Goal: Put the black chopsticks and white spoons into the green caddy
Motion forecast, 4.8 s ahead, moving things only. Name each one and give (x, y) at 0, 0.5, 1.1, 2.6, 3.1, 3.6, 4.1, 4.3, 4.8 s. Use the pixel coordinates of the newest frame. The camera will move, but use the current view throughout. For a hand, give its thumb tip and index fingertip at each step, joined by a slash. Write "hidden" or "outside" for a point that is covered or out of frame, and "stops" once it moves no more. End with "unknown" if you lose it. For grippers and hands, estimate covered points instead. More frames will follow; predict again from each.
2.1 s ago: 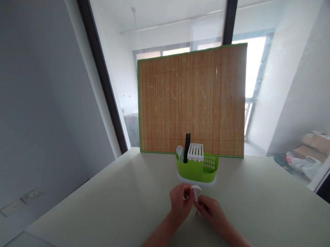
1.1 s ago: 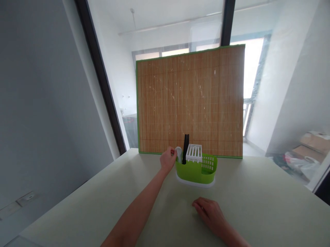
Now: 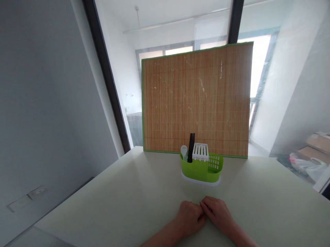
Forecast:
green utensil caddy: (201, 169) (200, 169) (202, 168) (271, 171) stops
left hand: (203, 217)/(200, 219) (204, 218)/(200, 219) (204, 218)/(199, 220) (201, 212)/(197, 216) (200, 211)/(195, 215) (199, 211)/(196, 216) stops
right hand: (201, 203)/(203, 211) (213, 179)/(214, 170) (208, 174)/(212, 176) (288, 180)/(290, 177) (253, 191)/(256, 199) (205, 211)/(208, 214) stops

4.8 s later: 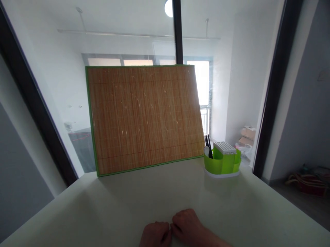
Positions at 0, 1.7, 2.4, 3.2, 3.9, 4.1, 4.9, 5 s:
green utensil caddy: (222, 163) (221, 167) (180, 184) (175, 189) stops
bunch of white spoons: (207, 152) (207, 152) (207, 152) (155, 176) (154, 177) (154, 178) (55, 246) outside
left hand: (167, 231)/(165, 239) (209, 166)/(207, 164) (165, 188)/(164, 185) (159, 172)/(153, 162) (157, 174)/(156, 172) (157, 171)/(156, 170) (86, 200)/(87, 198) (69, 226)/(75, 220)

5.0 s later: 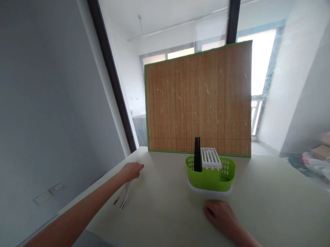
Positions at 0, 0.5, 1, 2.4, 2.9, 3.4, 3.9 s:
bunch of white spoons: (124, 192) (121, 203) (125, 200) stops
bunch of black chopsticks: (197, 154) (197, 154) (197, 154) (191, 154) (146, 146) (114, 184) (110, 195)
left hand: (137, 173)/(140, 171) (138, 183)/(139, 179) (144, 175)/(139, 170) (196, 146)/(195, 154) (155, 131)/(148, 140) (128, 173)/(124, 181) (124, 180)/(123, 181)

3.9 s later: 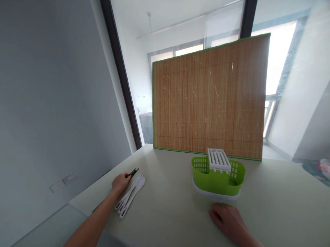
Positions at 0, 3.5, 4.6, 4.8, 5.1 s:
bunch of white spoons: (130, 196) (130, 196) (134, 189) (133, 191) (140, 191)
left hand: (130, 176)/(129, 176) (222, 228)/(218, 224) (139, 197)/(139, 184) (127, 201)/(129, 191) (132, 200)/(136, 193)
right hand: (212, 211)/(216, 218) (223, 218)/(215, 214) (211, 213)/(216, 218) stops

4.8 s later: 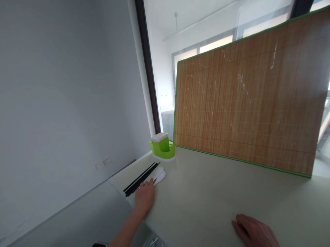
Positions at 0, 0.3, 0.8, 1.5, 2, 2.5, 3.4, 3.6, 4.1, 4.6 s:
bunch of white spoons: (155, 180) (161, 182) (230, 209) (239, 219) (234, 225) (232, 221) (251, 231) stops
bunch of black chopsticks: (141, 180) (141, 180) (141, 180) (141, 180) (141, 180) (144, 177) (220, 220) (223, 221) (221, 220) (221, 220)
left hand: (150, 188)/(152, 180) (155, 188)/(158, 183) (219, 216)/(220, 207) (237, 241)/(234, 225) (162, 182)/(159, 171) (146, 178)/(144, 177) (217, 246)/(213, 226) (226, 246)/(216, 220) (170, 159)/(170, 153) (173, 154)/(174, 155)
right hand: (234, 223)/(239, 229) (234, 223)/(240, 229) (240, 221)/(236, 213) (240, 223)/(234, 216) (233, 229)/(227, 221) (233, 231)/(231, 231) (235, 227)/(237, 232) (237, 225)/(239, 232) (233, 226)/(228, 218) (229, 226)/(230, 227)

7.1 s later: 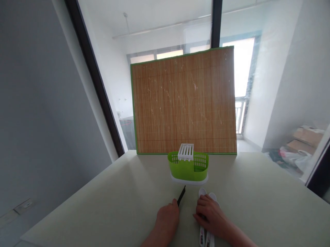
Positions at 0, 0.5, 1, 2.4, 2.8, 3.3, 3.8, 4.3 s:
bunch of black chopsticks: (178, 203) (193, 208) (194, 234) stops
pair of black chopsticks: hidden hidden (194, 202) (187, 192) (186, 191) (171, 142) (180, 145) (181, 146)
left hand: (171, 208)/(175, 206) (185, 216)/(189, 217) (194, 211)/(193, 219) (189, 196)/(190, 196) (186, 192)/(187, 191) (172, 140)/(171, 139) (180, 151)/(180, 150) (180, 154)/(179, 153)
right hand: (195, 214)/(200, 219) (196, 215)/(200, 219) (199, 211)/(202, 216) (188, 214)/(190, 217) (190, 214)/(191, 215) (194, 208)/(192, 210) (194, 208)/(193, 212) (194, 209)/(194, 213)

